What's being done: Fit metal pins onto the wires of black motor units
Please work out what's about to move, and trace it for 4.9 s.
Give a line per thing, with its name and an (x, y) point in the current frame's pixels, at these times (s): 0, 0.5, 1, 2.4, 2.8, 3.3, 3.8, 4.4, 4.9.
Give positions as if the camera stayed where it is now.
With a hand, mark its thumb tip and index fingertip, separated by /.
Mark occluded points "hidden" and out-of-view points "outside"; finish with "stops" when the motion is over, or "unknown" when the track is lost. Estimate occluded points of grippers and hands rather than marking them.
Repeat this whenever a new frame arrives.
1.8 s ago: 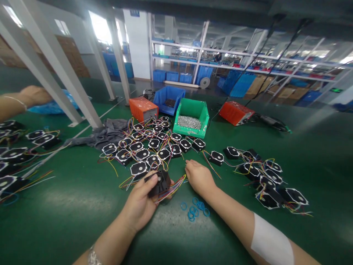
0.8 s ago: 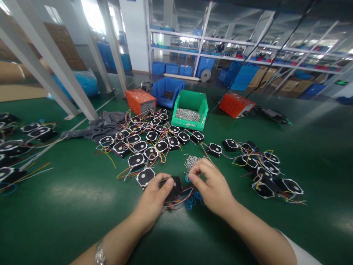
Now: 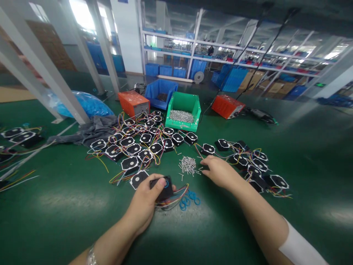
black motor unit with colored wires: (162, 188) (163, 187) (169, 181) (170, 185) (172, 187) (165, 177) (172, 186) (176, 198) (164, 187)
left hand: (167, 178)/(166, 179) (158, 174)/(164, 177) (170, 190)/(165, 172) (173, 197)/(170, 173) (175, 202)/(173, 175) (164, 186)/(164, 166) (168, 187)/(167, 172) (173, 191)/(175, 184) (160, 177)/(163, 175)
right hand: (204, 169)/(200, 165) (208, 172)/(205, 175) (188, 176)/(186, 177) (185, 174)/(186, 177) (184, 175)/(182, 179) (188, 174)/(183, 174) (185, 170)/(183, 171) (182, 181)/(181, 184) (185, 170)/(184, 169)

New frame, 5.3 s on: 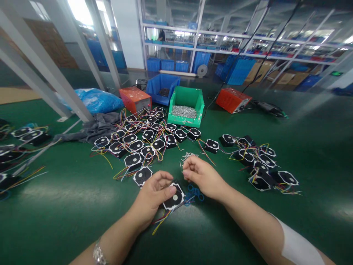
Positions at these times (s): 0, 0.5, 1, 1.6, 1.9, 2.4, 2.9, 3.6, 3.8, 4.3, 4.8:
black motor unit with colored wires: (173, 197) (175, 199) (173, 192) (171, 164) (169, 163) (165, 156) stops
black motor unit with colored wires: (228, 140) (228, 140) (228, 140) (227, 142) (227, 142) (190, 182) (167, 185) (174, 193) (174, 193) (172, 191) (163, 182)
left hand: (176, 187)/(172, 178) (181, 192)/(175, 185) (168, 179)/(168, 174) (171, 195)/(168, 174) (175, 186)/(177, 171) (166, 180)/(185, 178) (172, 186)/(173, 183) (177, 183)/(178, 183) (177, 183)/(177, 182) (179, 184)/(176, 182) (172, 180)/(168, 178)
right hand: (184, 172)/(185, 172) (179, 182)/(180, 180) (177, 201)/(171, 181) (206, 140)/(200, 127) (228, 140)/(221, 137) (191, 192)/(190, 156) (201, 193)/(199, 189) (186, 192)/(183, 196) (185, 191)/(181, 196) (185, 184)/(180, 186) (201, 192)/(196, 188)

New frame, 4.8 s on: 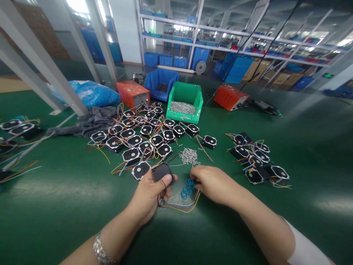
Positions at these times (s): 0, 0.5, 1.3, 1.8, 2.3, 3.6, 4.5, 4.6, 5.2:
black motor unit with colored wires: (163, 175) (161, 173) (164, 176) (171, 171) (172, 173) (176, 178) (179, 185) stops
left hand: (171, 174)/(167, 171) (173, 175)/(168, 172) (159, 165)/(162, 172) (172, 179)/(169, 162) (176, 184)/(171, 164) (177, 186)/(173, 169) (178, 198)/(176, 175) stops
right hand: (198, 186)/(194, 182) (191, 167)/(192, 151) (196, 150)/(197, 154) (200, 148)/(201, 151) (184, 169)/(185, 174) (185, 168)/(186, 167) (186, 176)/(185, 176) (186, 177)/(184, 177) (189, 176)/(186, 179)

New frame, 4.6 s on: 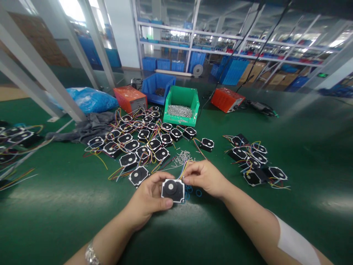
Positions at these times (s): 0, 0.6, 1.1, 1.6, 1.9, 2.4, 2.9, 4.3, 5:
black motor unit with colored wires: (173, 191) (174, 190) (172, 188) (162, 172) (168, 182) (171, 187) (171, 191) (163, 190) (170, 199)
left hand: (175, 203)/(173, 179) (174, 202)/(173, 178) (173, 198)/(172, 175) (159, 175)/(159, 161) (163, 176)/(166, 169) (167, 179)/(169, 175) (169, 181)/(171, 177) (163, 176)/(161, 179) (172, 188)/(171, 185)
right hand: (182, 181)/(181, 181) (186, 180)/(183, 183) (186, 178)/(180, 181) (199, 157)/(202, 152) (196, 163)/(198, 153) (192, 162)/(194, 155) (186, 169)/(184, 160) (193, 166)/(189, 165) (190, 172)/(187, 173)

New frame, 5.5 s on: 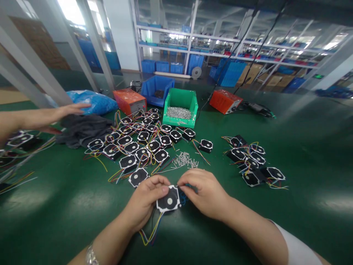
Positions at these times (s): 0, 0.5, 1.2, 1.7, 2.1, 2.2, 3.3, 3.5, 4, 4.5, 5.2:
black motor unit with colored wires: (168, 199) (166, 193) (167, 186) (180, 175) (186, 148) (185, 145) (198, 140) stops
black motor unit with colored wires: (206, 146) (206, 146) (206, 146) (206, 146) (207, 146) (205, 145) (219, 132) (191, 160) (170, 187) (177, 189) (170, 186)
small blue ring: (198, 195) (198, 195) (198, 195) (198, 195) (198, 195) (198, 195) (198, 195) (195, 194) (188, 193) (177, 192) hidden
left hand: (171, 188)/(170, 186) (169, 182)/(168, 183) (174, 194)/(173, 176) (182, 179)/(185, 165) (191, 153)/(192, 145) (190, 151)/(192, 142) (199, 139)/(194, 129) (186, 162)/(200, 162) (169, 196)/(172, 169) (171, 182)/(179, 179) (173, 181)/(175, 180)
right hand: (181, 185)/(178, 188) (185, 167)/(179, 159) (186, 165)/(185, 165) (196, 161)/(193, 158) (213, 148)/(213, 142) (208, 149)/(210, 144) (227, 134)/(230, 119) (197, 170)/(195, 153) (200, 192)/(201, 193) (183, 186)/(184, 192) (211, 196)/(203, 195)

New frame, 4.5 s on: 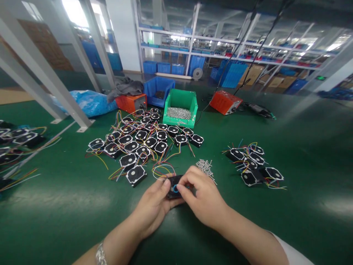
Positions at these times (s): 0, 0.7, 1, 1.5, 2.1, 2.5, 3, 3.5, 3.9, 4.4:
black motor unit with colored wires: (175, 187) (169, 184) (166, 184) (168, 182) (172, 182) (159, 176) (165, 177) (169, 179) (172, 182) (173, 184)
left hand: (169, 180)/(177, 177) (171, 179)/(174, 178) (171, 179)/(171, 176) (170, 181)/(170, 172) (176, 190)/(179, 182) (165, 178)/(160, 166) (169, 181)/(165, 163) (171, 185)/(168, 167) (172, 186)/(172, 167) (173, 188)/(173, 168)
right hand: (181, 183)/(182, 189) (209, 194)/(201, 193) (199, 191)/(197, 196) (193, 186)/(188, 188) (187, 185)/(185, 185) (186, 181)/(179, 164) (198, 172)/(199, 166) (200, 166)/(197, 168) (193, 164)/(196, 165) (185, 177)/(183, 180)

